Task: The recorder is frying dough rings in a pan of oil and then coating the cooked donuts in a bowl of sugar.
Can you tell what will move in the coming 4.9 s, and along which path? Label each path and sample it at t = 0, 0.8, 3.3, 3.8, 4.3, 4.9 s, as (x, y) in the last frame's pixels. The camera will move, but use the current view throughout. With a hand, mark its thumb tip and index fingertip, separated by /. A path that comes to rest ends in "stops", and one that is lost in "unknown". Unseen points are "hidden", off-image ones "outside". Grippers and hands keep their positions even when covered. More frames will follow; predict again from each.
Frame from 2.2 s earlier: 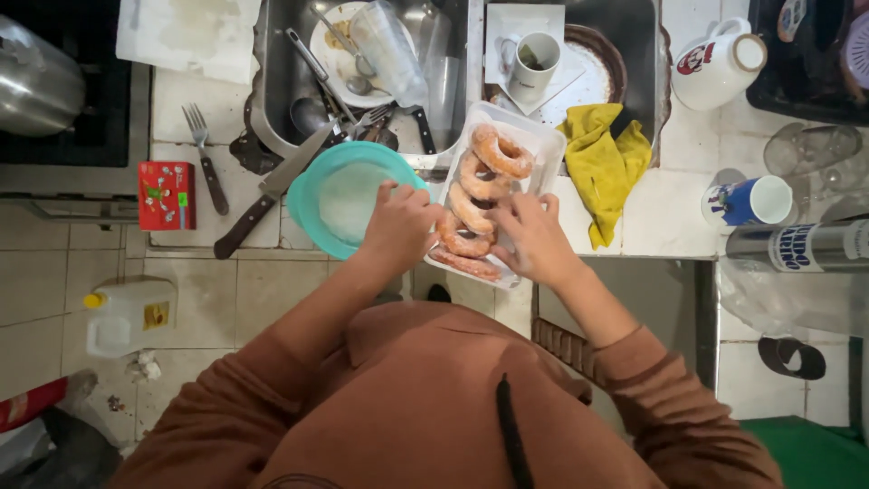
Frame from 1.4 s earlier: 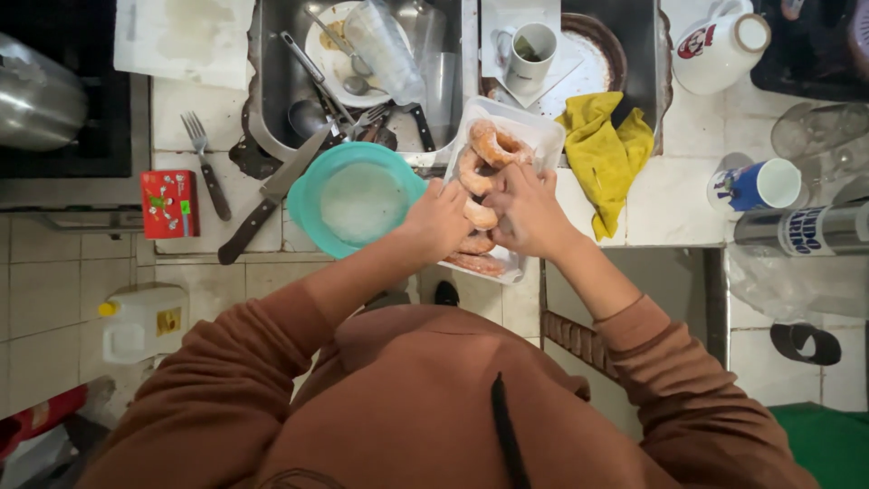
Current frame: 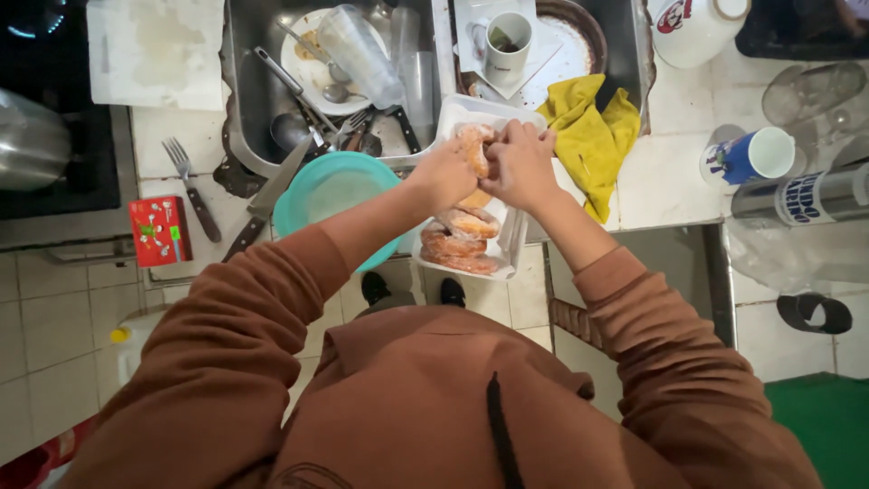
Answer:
sugared donut: (475, 149) (463, 183) hidden hidden hidden (516, 139)
left hand: (466, 184)/(466, 180) (453, 214)/(456, 195) unknown
right hand: (483, 182)/(490, 163) (480, 205)/(477, 183) unknown

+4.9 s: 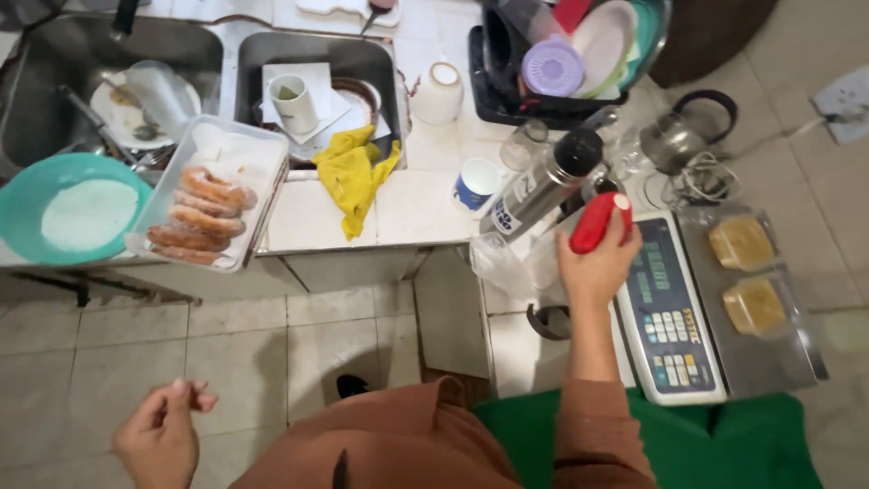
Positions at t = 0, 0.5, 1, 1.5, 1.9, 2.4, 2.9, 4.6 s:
clear plastic container with red lid: (577, 238) (584, 243) (473, 252) (157, 261) (165, 250) (124, 251) (47, 243) hidden
left hand: (180, 382)/(195, 389) (196, 361)/(211, 363) (79, 355)/(111, 358) outside outside outside outside outside
right hand: (554, 231)/(619, 207) (579, 233)/(638, 242) (459, 242)/(476, 216) (113, 216)/(108, 184) (110, 214)/(126, 178) (77, 210)/(89, 175) (45, 228)/(42, 160) unknown

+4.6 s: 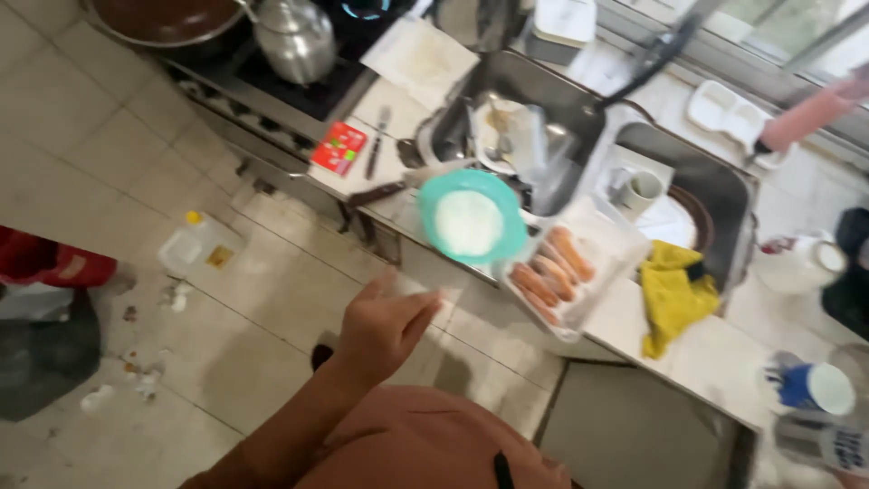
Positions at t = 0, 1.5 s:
left hand: (429, 308)/(437, 284) (228, 17)/outside

